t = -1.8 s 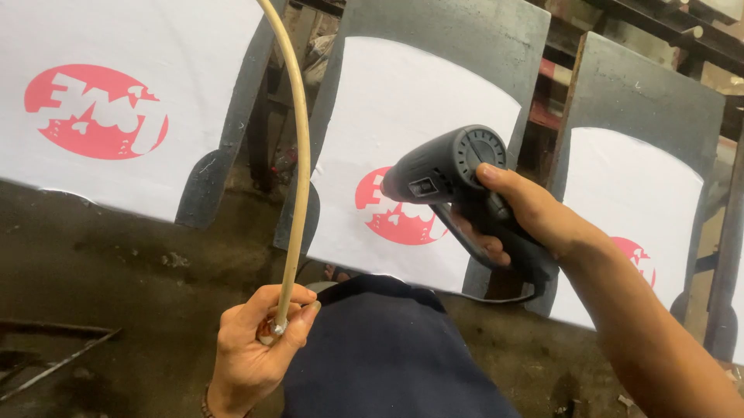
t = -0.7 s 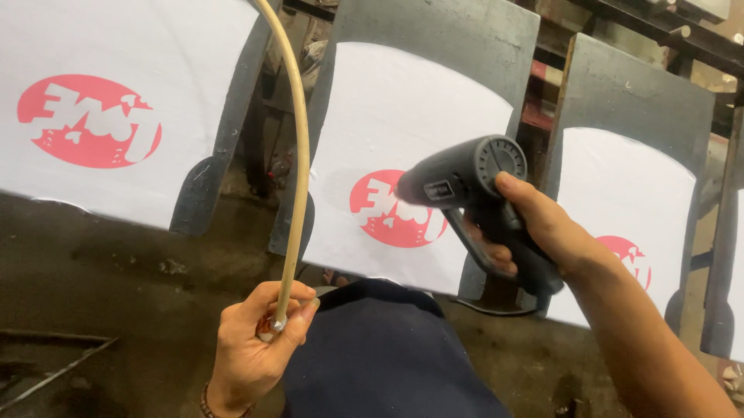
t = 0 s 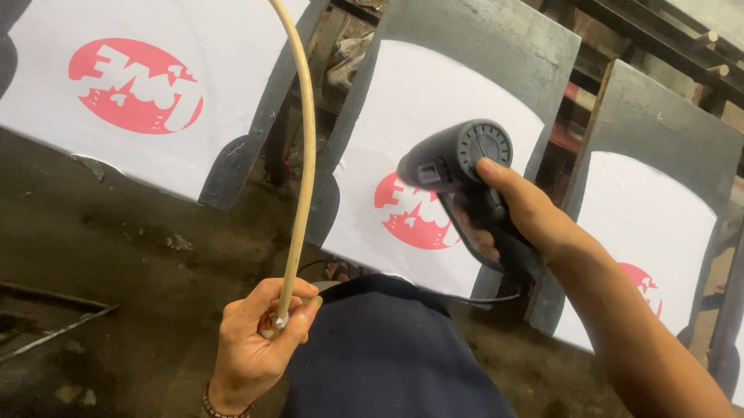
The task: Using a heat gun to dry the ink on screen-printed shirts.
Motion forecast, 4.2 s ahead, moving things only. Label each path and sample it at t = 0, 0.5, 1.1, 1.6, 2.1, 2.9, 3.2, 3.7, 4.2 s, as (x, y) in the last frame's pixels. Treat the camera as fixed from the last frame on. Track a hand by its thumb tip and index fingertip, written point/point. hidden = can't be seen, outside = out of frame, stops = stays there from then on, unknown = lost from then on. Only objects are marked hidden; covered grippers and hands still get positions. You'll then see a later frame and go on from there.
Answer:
black heat gun: (471, 174) (477, 194) (455, 195) (471, 189) (513, 222) (115, 55) (85, 48) (27, 49) outside
cream extension cord with socket: (308, 172) (319, 174) (311, 177) (307, 179) (290, 181) outside outside outside outside
left hand: (311, 306)/(313, 298) (315, 305)/(318, 296) (310, 311)/(312, 303) (308, 309)/(309, 302) (288, 317)/(290, 308) outside outside outside outside
right hand: (478, 161)/(469, 227) (479, 186)/(484, 241) (462, 190)/(462, 245) (475, 183)/(475, 230) (513, 236)/(499, 267) (94, 40)/(155, 137) (62, 34)/(114, 133) outside/(55, 137) outside

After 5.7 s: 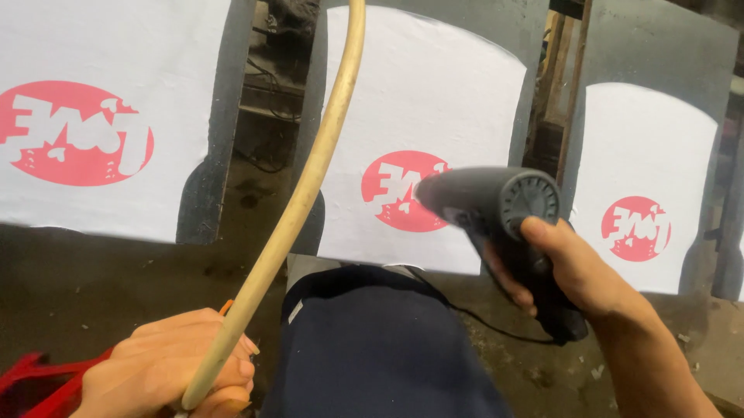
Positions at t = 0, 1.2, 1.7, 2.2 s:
black heat gun: (506, 217) (545, 238) (558, 220) (568, 244)
cream extension cord with socket: (302, 200) (330, 168) (312, 157) (314, 151)
left hand: (221, 355)/(234, 380) (286, 342)/(262, 360) (285, 323)/(259, 357) (277, 342)/(279, 325)
right hand: (519, 238)/(493, 288) (560, 246)/(526, 288) (579, 223)/(532, 273) (595, 243)/(542, 290)

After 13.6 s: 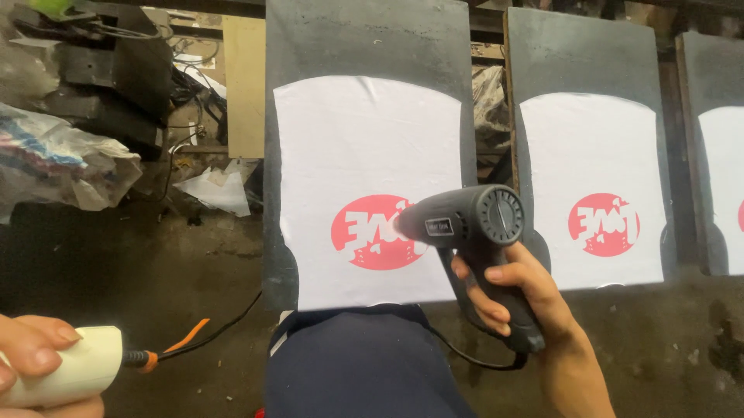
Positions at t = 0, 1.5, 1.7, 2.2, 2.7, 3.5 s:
black heat gun: (474, 232) (477, 220) (455, 231) (420, 223) (399, 226) (407, 252)
cream extension cord with socket: hidden hidden (68, 367) (69, 381) (67, 395) (78, 393)
right hand: (484, 271)/(461, 240) (470, 265)/(463, 235) (462, 272)/(437, 243) (430, 265)/(409, 237) (402, 267)/(391, 238) (419, 300)/(408, 295)

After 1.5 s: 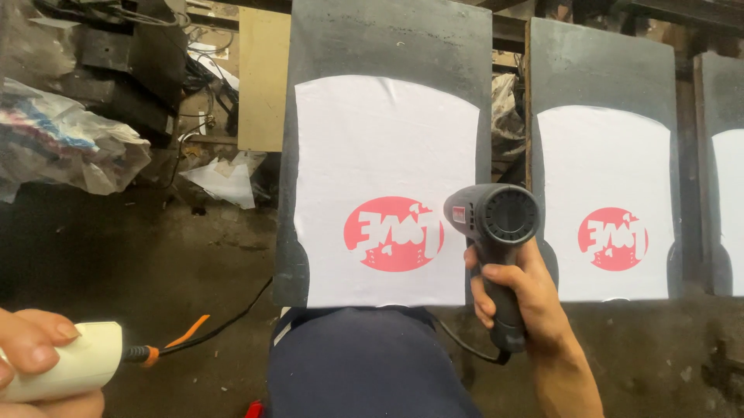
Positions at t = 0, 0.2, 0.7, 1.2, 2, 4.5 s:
black heat gun: (495, 230) (474, 240) (440, 230) (419, 231) (426, 258) (153, 332)
cream extension cord with socket: hidden (86, 355) (85, 369) (85, 383) (99, 381) outside
right hand: (487, 274)/(480, 244) (480, 281)/(454, 251) (450, 272)/(428, 244) (422, 272)/(409, 243) (437, 306)/(424, 301) outside/(159, 332)

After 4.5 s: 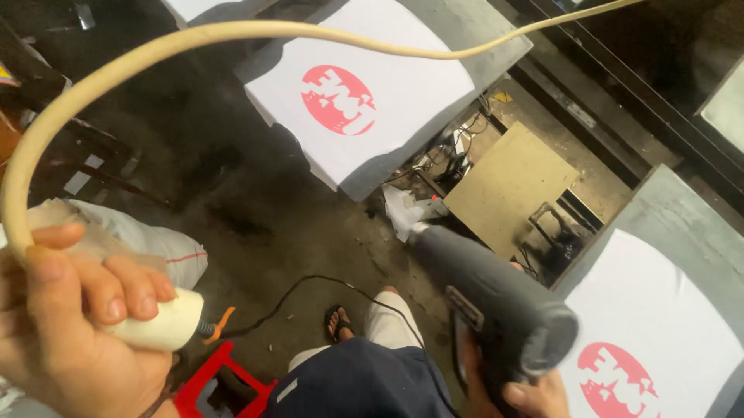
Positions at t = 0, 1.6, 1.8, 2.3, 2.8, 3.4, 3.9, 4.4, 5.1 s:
black heat gun: (502, 319) (360, 51) (340, 70) (340, 47) (327, 39) (330, 37) (349, 53) (363, 75) (400, 75)
cream extension cord with socket: (160, 320) hidden (81, 52) (87, 31) (85, 3) outside outside outside (113, 15)
right hand: (488, 378)/(471, 315) (343, 68)/(343, 89) (336, 80)/(337, 96) (325, 61)/(324, 86) (318, 53)/(318, 70) (321, 51)/(325, 65) (333, 67)/(338, 88) (357, 82)/(353, 110) (386, 90)/(385, 104)

